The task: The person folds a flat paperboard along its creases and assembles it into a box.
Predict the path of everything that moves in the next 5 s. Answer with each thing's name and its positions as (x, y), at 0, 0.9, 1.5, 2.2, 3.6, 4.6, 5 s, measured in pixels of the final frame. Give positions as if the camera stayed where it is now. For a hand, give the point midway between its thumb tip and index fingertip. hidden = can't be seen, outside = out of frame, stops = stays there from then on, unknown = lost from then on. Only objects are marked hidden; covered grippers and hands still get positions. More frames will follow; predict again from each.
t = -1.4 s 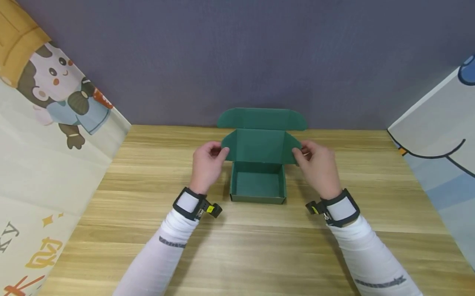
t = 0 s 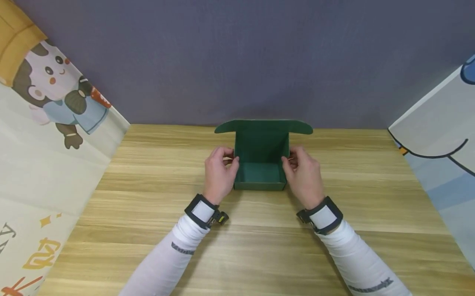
green paperboard box: (261, 156) (260, 165) (260, 168) (261, 169) (262, 172) stops
left hand: (238, 155) (237, 156) (223, 150) (234, 150) (239, 166) (240, 173) (240, 174)
right hand: (288, 155) (287, 165) (298, 158) (302, 154) (291, 169) (289, 175) (287, 176)

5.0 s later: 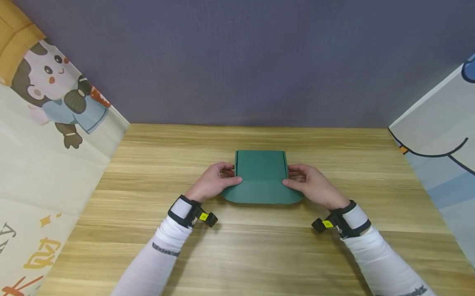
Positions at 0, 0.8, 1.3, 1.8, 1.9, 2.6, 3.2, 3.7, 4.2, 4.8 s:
green paperboard box: (261, 175) (262, 175) (263, 170) (264, 166) stops
left hand: (240, 174) (240, 172) (241, 166) (242, 166) (242, 165) (235, 156) (230, 154) (230, 154) (230, 155) (227, 156)
right hand: (287, 175) (288, 175) (289, 171) (291, 169) (293, 167) (291, 164) (291, 162) (299, 160) (297, 158) (301, 156)

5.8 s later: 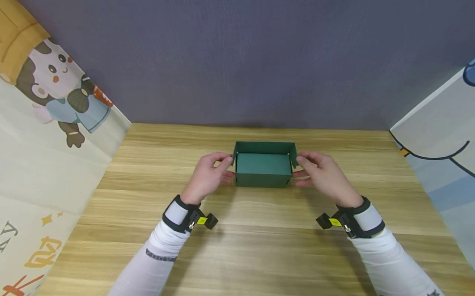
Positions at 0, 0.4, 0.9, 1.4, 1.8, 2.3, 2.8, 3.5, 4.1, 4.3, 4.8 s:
green paperboard box: (263, 165) (264, 166) (264, 166) (265, 165) (265, 167) (265, 168) (264, 172) (264, 173) (264, 176) stops
left hand: (234, 159) (236, 160) (237, 161) (238, 161) (239, 163) (238, 162) (239, 158) (241, 160) (240, 168) (240, 169) (239, 172)
right hand: (299, 157) (298, 157) (298, 159) (299, 159) (298, 161) (298, 163) (299, 159) (297, 160) (296, 170) stops

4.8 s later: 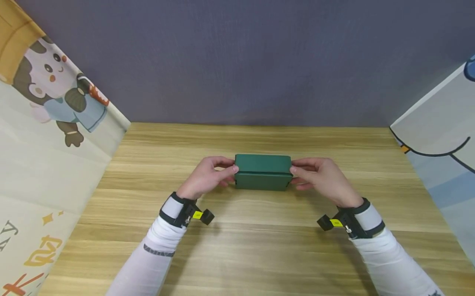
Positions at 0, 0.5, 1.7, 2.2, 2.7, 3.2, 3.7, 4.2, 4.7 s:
green paperboard box: (263, 172) (263, 172) (265, 162) (265, 159) (265, 150) (266, 149) (264, 146) (262, 151) (262, 154)
left hand: (239, 167) (239, 168) (241, 161) (240, 155) (240, 149) (242, 151) (241, 149) (241, 151) (241, 154)
right hand: (294, 167) (293, 168) (293, 160) (294, 155) (297, 145) (298, 146) (292, 143) (287, 148) (286, 152)

